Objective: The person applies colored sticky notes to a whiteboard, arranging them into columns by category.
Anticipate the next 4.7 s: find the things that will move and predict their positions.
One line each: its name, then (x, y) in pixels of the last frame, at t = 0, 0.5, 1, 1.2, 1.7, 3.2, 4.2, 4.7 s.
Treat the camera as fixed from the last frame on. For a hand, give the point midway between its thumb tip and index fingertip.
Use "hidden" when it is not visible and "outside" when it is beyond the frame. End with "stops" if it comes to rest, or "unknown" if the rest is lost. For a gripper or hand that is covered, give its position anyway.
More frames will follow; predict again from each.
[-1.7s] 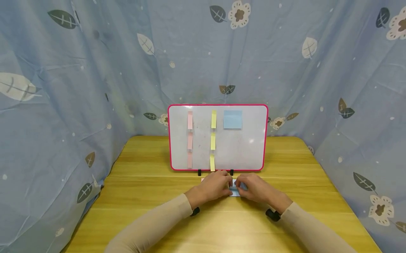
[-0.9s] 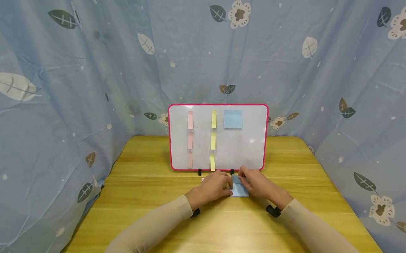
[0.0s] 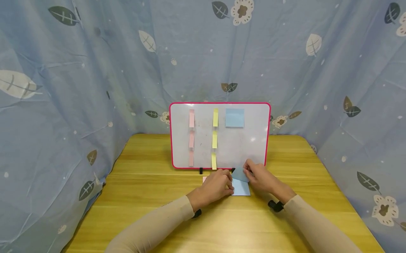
blue square sticky note: (240, 175) (243, 170) (248, 158) (248, 155) (244, 147) (234, 140) stops
left hand: (232, 192) (232, 192) (231, 193) (231, 193) (232, 193) (223, 111) (225, 116) (226, 116)
right hand: (243, 172) (246, 167) (251, 158) (252, 157) (249, 152) (236, 146) (233, 144) (232, 145)

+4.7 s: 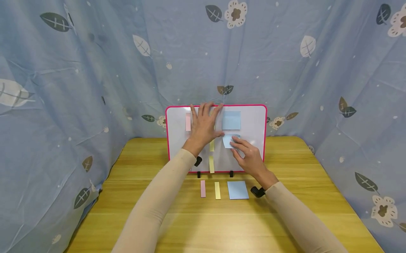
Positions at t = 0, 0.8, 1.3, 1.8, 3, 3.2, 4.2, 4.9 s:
right hand: (229, 147) (229, 149) (228, 150) (224, 150) (233, 148) (237, 148) (239, 147) (242, 148)

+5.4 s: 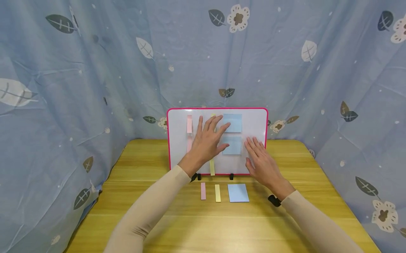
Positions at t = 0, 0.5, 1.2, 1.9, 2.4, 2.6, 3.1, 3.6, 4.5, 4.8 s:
left hand: (227, 134) (228, 148) (233, 172) (235, 199) (233, 205) (234, 206) (231, 205) stops
right hand: (245, 151) (243, 153) (239, 158) (239, 168) (237, 181) (236, 188) (235, 195) (233, 196) (235, 197) (234, 200)

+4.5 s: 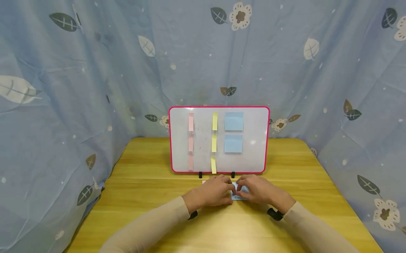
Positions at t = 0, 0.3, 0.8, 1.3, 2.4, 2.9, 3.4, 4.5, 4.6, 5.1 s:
blue square sticky note: (240, 191) (240, 191) (240, 192) (240, 192) (238, 189) (239, 187) (240, 184) (246, 175) (248, 174) (247, 162)
left hand: (233, 200) (233, 199) (232, 199) (232, 198) (231, 190) (232, 199) stops
right hand: (236, 194) (236, 198) (236, 197) (237, 196) (239, 188) (240, 185) (242, 183) (250, 174) (252, 173) (253, 165)

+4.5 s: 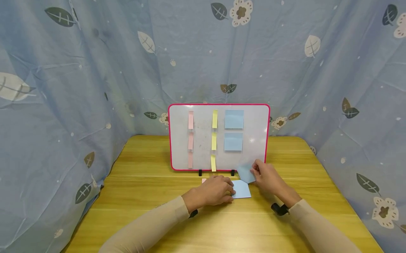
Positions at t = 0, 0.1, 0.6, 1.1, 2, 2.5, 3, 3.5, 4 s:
blue square sticky note: (246, 174) (247, 172) (247, 160) (238, 158) (233, 160) stops
left hand: (233, 198) (233, 198) (232, 198) (232, 198) (228, 178) (224, 170) (223, 169) (225, 166) (230, 166)
right hand: (250, 172) (251, 171) (253, 163) (243, 165) (238, 166) (237, 166) stops

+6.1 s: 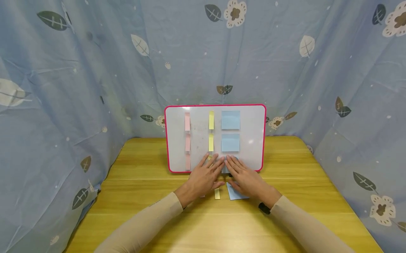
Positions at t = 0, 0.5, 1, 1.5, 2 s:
right hand: (226, 173) (225, 174) (228, 174) (234, 173) (237, 172)

